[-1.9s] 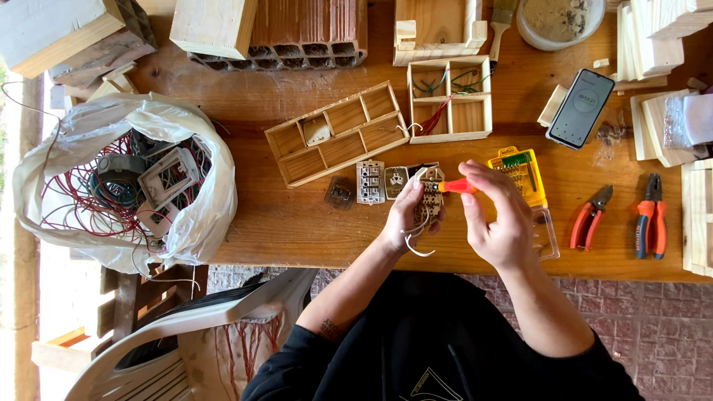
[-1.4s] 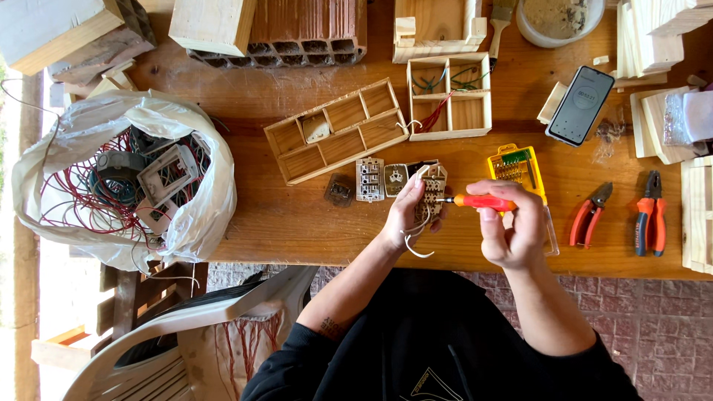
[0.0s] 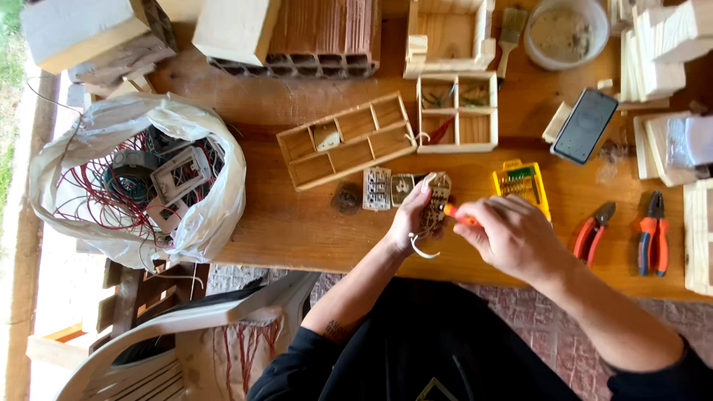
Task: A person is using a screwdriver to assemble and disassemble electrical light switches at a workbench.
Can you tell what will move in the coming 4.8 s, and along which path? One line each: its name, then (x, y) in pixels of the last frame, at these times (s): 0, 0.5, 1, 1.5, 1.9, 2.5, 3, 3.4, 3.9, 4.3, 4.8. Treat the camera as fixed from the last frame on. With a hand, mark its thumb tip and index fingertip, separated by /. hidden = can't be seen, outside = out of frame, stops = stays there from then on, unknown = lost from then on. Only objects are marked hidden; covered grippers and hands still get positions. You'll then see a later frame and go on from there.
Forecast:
orange-red screwdriver: (457, 213) (460, 211) (461, 211) (465, 211) (464, 215) (462, 207) (468, 193) (476, 194) stops
left hand: (428, 187)/(441, 174) (436, 194)/(449, 183) (437, 196)/(449, 184) (434, 197)/(448, 187) (437, 198)/(450, 186) (435, 191)/(450, 182) (434, 188)/(449, 182) (439, 189)/(454, 180) (440, 190)/(454, 182) (439, 187)/(453, 179) (439, 184)/(453, 174)
right hand: (458, 228)/(458, 209) (451, 230)/(456, 187) (463, 231)/(463, 198) (471, 216)/(463, 192) (472, 221)/(464, 205) (464, 213)/(465, 205) (485, 193)/(485, 183) (491, 195)/(491, 180) (491, 198)/(491, 188) (501, 195)/(496, 191) (495, 194)/(503, 192)

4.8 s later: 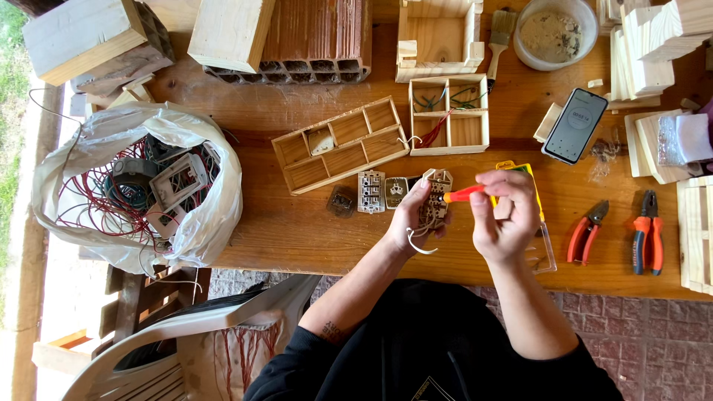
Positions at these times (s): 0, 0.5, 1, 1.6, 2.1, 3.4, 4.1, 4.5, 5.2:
orange-red screwdriver: (462, 195) (454, 189) (456, 192) (449, 196) (446, 192) (440, 195) (446, 197) stops
right hand: (477, 194)/(485, 192) (470, 192)/(464, 186) (472, 193)/(468, 187) (454, 200)/(459, 190) (461, 195)/(460, 186) (457, 201)/(448, 196) (463, 201)/(456, 198) (455, 206)/(459, 196) (460, 203)/(469, 194)

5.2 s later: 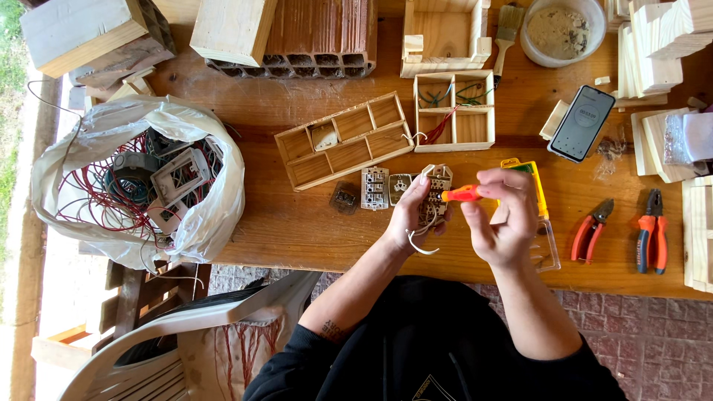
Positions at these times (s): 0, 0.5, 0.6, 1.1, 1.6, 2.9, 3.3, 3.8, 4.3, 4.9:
orange-red screwdriver: (460, 194) (461, 191) (461, 193) (514, 195) (448, 218) (413, 165) (424, 192) (441, 203) stops
beige light switch with terminals: (435, 194) (435, 194) (435, 194) (424, 191) (424, 194) (354, 199) (387, 182) (417, 186) (423, 182) (431, 184)
short white wire: (426, 226) (426, 227) (426, 227) (416, 223) (425, 233) (414, 134) (420, 135) stops
left hand: (427, 182)/(442, 171) (428, 182)/(444, 172) (428, 183)/(443, 172) (413, 176)/(428, 173) (414, 186)/(423, 164) (340, 193)/(352, 179) (375, 170)/(390, 159) (406, 173)/(421, 164) (412, 170)/(428, 160) (423, 167)/(438, 162)
right hand: (471, 201)/(480, 192) (481, 194)/(475, 186) (469, 205)/(476, 191) (542, 187)/(546, 175) (434, 217)/(436, 226) (407, 157)/(409, 143) (424, 192)/(431, 187) (434, 204)/(440, 196) (441, 213)/(447, 201) (450, 213)/(450, 207)

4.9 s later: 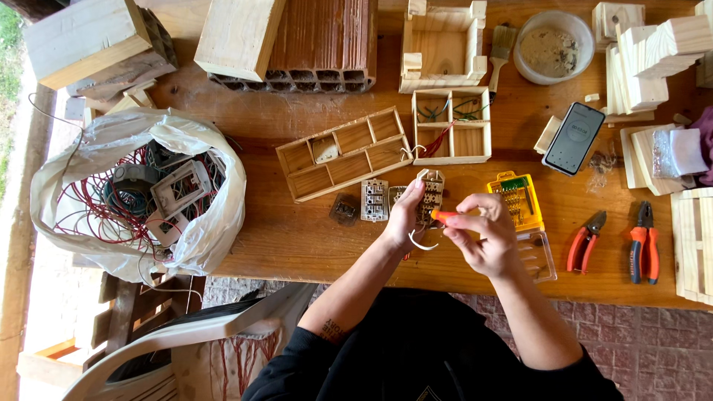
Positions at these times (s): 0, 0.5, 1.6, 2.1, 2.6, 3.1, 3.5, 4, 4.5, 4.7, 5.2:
orange-red screwdriver: (444, 217) (454, 212) (463, 208) (463, 205) (471, 209) (473, 209) (474, 209) (476, 209) (476, 206) (474, 206) (474, 212)
beige light switch with terminals: (430, 197) (437, 197) (442, 195) (442, 194) (446, 196) (447, 194) (446, 193) (449, 192) (447, 191) stops
left hand: (422, 181)/(436, 175) (428, 183)/(442, 178) (432, 181)/(448, 177) (431, 183)/(446, 182) (438, 180)/(454, 178) (438, 179)/(453, 176) (435, 177)/(451, 174) (439, 176)/(456, 173) (438, 179)/(453, 178) stops
right hand: (451, 227)/(450, 222) (471, 220)/(465, 216) (474, 218)/(472, 210) (479, 208)/(473, 206) (479, 215)/(484, 206) (493, 212)/(489, 207) (491, 214)/(487, 210) (491, 211)/(496, 208) (496, 214)/(490, 204) (491, 210)/(493, 207) (486, 223)/(485, 213)

